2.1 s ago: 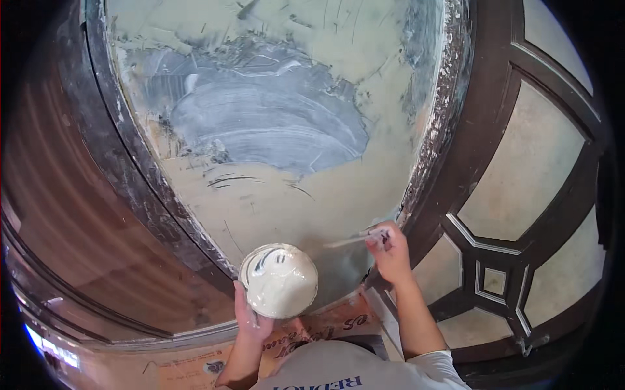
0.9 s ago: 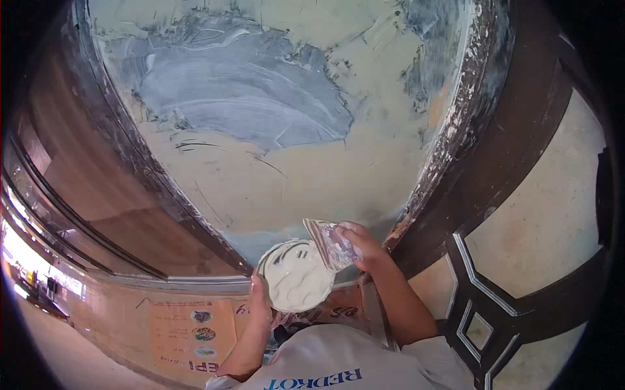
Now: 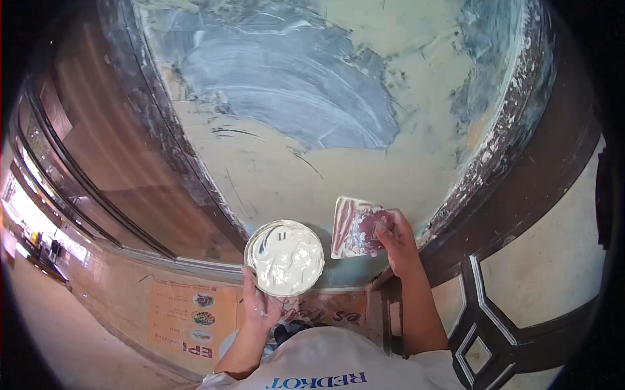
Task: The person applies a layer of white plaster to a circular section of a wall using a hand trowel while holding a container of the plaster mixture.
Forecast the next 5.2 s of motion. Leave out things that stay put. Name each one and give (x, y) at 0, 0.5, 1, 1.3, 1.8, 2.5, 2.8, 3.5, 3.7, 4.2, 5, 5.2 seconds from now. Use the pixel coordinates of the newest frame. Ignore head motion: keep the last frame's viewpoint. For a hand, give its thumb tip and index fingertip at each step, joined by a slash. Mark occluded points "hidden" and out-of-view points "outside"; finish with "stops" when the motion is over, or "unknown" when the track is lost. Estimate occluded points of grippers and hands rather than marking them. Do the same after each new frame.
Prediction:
round container of white plaster: (284, 257) (261, 249) (266, 246) (276, 248) (297, 252) (299, 261) (279, 255) (273, 247) (277, 251) (288, 251) (279, 249) (274, 251)
flat red plaster scraper: (360, 228) (303, 217) (293, 219) (298, 230) (323, 231) (300, 226) (295, 222) (296, 230) (287, 254) (315, 241) (297, 248) (288, 256)
left hand: (243, 268)/(268, 252) (223, 258)/(253, 243) (229, 256)/(255, 241) (239, 259)/(263, 243) (261, 265)/(284, 247) (259, 262)/(284, 250) (240, 257)/(263, 245) (234, 249)/(257, 237) (243, 251)/(267, 241) (251, 253)/(277, 242) (247, 251)/(271, 240) (242, 253)/(267, 242)
right hand: (379, 225)/(377, 216) (322, 235)/(315, 222) (300, 243)/(286, 229) (311, 245)/(298, 231) (336, 241)/(329, 227) (314, 232)/(301, 225) (307, 225)/(300, 219) (292, 229)/(297, 223) (292, 246)/(292, 236) (310, 238)/(309, 230) (295, 236)/(300, 228) (292, 241)/(295, 230)

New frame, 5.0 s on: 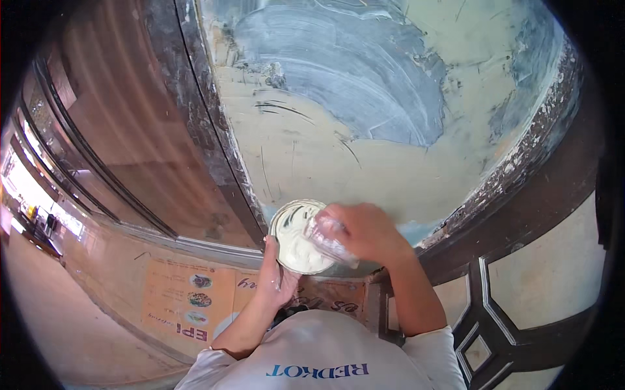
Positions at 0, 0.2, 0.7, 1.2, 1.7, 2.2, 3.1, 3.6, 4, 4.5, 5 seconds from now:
round container of white plaster: (303, 237) (298, 238) (303, 248) (318, 255) (320, 255) (315, 255) (269, 244) (264, 242) (277, 250) (293, 260) (316, 272)
flat red plaster scraper: (329, 237) (320, 245) (335, 238) (353, 232) (370, 239) (343, 246) (302, 223) (306, 217) (332, 217) (335, 236) (381, 247)
left hand: (270, 237)/(294, 227) (265, 239)/(290, 229) (264, 244)/(292, 234) (278, 253)/(306, 242) (278, 258)/(305, 244) (273, 257)/(299, 244) (227, 246)/(254, 230) (221, 242)/(249, 226) unknown
right hand: (329, 225)/(333, 217) (326, 230)/(329, 219) (336, 223)/(337, 214) (349, 228)/(352, 220) (372, 229)/(371, 217) (341, 243)/(344, 232) (320, 227)/(313, 215) (322, 246)/(307, 232) (346, 239)/(337, 227) (347, 219)/(338, 209) (383, 235)/(375, 224)

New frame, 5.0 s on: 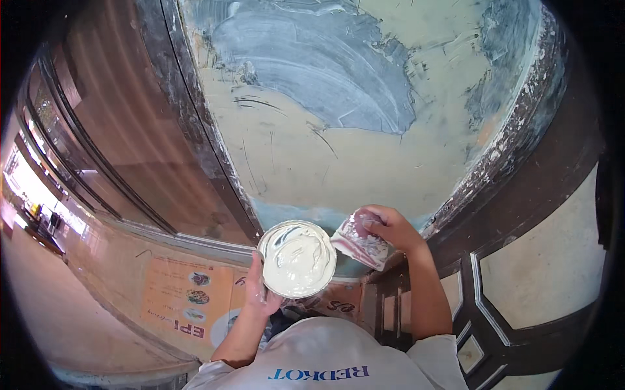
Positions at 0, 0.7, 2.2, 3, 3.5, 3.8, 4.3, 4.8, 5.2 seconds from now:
round container of white plaster: (296, 259) (294, 245) (261, 227) (247, 215) (230, 210) (222, 208) (214, 203) (210, 203) (214, 208)
flat red plaster scraper: (363, 238) (352, 216) (303, 200) (312, 194) (283, 195) (266, 187) (234, 216) (230, 209) (238, 186)
left hand: (254, 254)/(282, 240) (251, 248)/(276, 234) (221, 214)/(250, 205) (206, 223)/(230, 206) (194, 228)/(211, 208) (189, 225)/(205, 206) (184, 229)/(198, 210) (181, 231)/(197, 209) (186, 234)/(196, 212)
right hand: (365, 225)/(357, 215) (369, 220)/(369, 208) (318, 184)/(315, 175) (331, 194)/(332, 184) (311, 200)/(297, 186) (288, 211)/(268, 199) (246, 242)/(232, 233) (238, 235)/(228, 230) (240, 214)/(238, 206)

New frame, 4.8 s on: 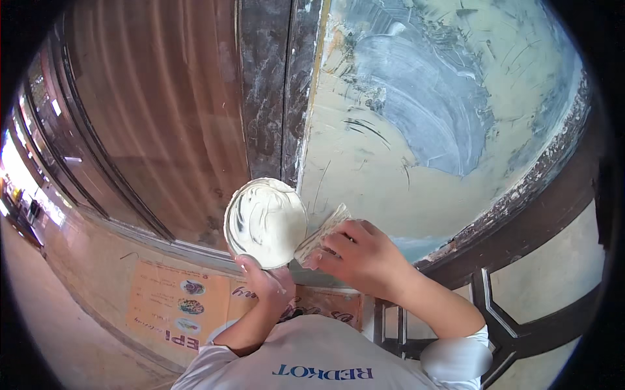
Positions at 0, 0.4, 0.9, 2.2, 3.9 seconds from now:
round container of white plaster: (266, 223) (274, 230) (293, 239) (303, 248) (305, 257)
flat red plaster scraper: (321, 238) (332, 213) (344, 198) (346, 202) (373, 236)
left hand: (232, 256)/(243, 228) (242, 261)/(245, 232) (246, 247)/(267, 226) (256, 251)/(276, 232) (258, 257)/(281, 242)
right hand: (332, 266)/(323, 262) (333, 243)/(332, 236) (352, 233)/(348, 226) (362, 243)/(356, 237) (374, 249)/(388, 240)

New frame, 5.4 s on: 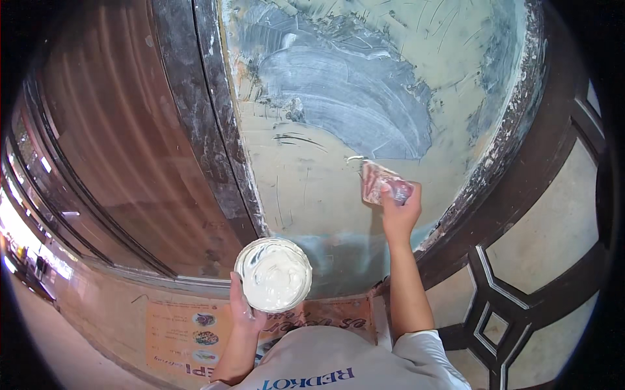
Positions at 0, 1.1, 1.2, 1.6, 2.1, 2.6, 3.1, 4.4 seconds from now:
round container of white plaster: (273, 275) (278, 273) (279, 273) (284, 275) (291, 279) (303, 280) (332, 278) (304, 270)
flat red plaster scraper: (384, 185) (360, 181) (382, 176) (377, 189) (399, 180) (420, 181) (408, 181) (364, 195)
left hand: (232, 272)/(254, 259) (237, 271)/(260, 258) (237, 271)/(261, 257) (243, 270)/(266, 258) (251, 275)/(273, 263) (264, 280)/(286, 268) (295, 279)/(312, 265) (265, 265)/(285, 254)
right hand: (384, 185)/(398, 184) (372, 182)/(383, 179) (388, 177)/(399, 176) (386, 189)/(395, 187) (398, 185)/(407, 182) (428, 180)/(431, 180) (418, 183)/(424, 180) (374, 201)/(377, 195)

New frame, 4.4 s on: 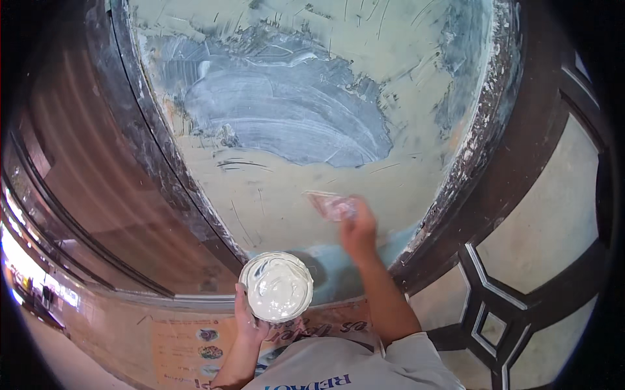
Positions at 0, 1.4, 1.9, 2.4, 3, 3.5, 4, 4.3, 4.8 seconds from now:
round container of white plaster: (276, 287) (308, 286) (315, 295) (296, 297) (256, 279) (216, 277) (216, 278) (211, 278) (244, 280)
flat red plaster scraper: (332, 206) (403, 225) (332, 239) (417, 221) (309, 260) (263, 258) (237, 255) (247, 258) (343, 250)
left hand: (237, 285)/(257, 272) (269, 283)/(289, 272) (278, 298)/(293, 285) (259, 300)/(274, 287) (211, 278)/(237, 262) (180, 277)/(201, 264) (180, 275)/(202, 265) (178, 275)/(199, 263) (206, 271)/(232, 262)
right hand: (342, 211)/(346, 204) (411, 226)/(412, 224) (352, 241)/(351, 234) (429, 226)/(427, 222) (319, 238)/(315, 238) (271, 241)/(272, 231) (239, 247)/(247, 233) (255, 263)/(261, 251) (349, 253)/(355, 247)

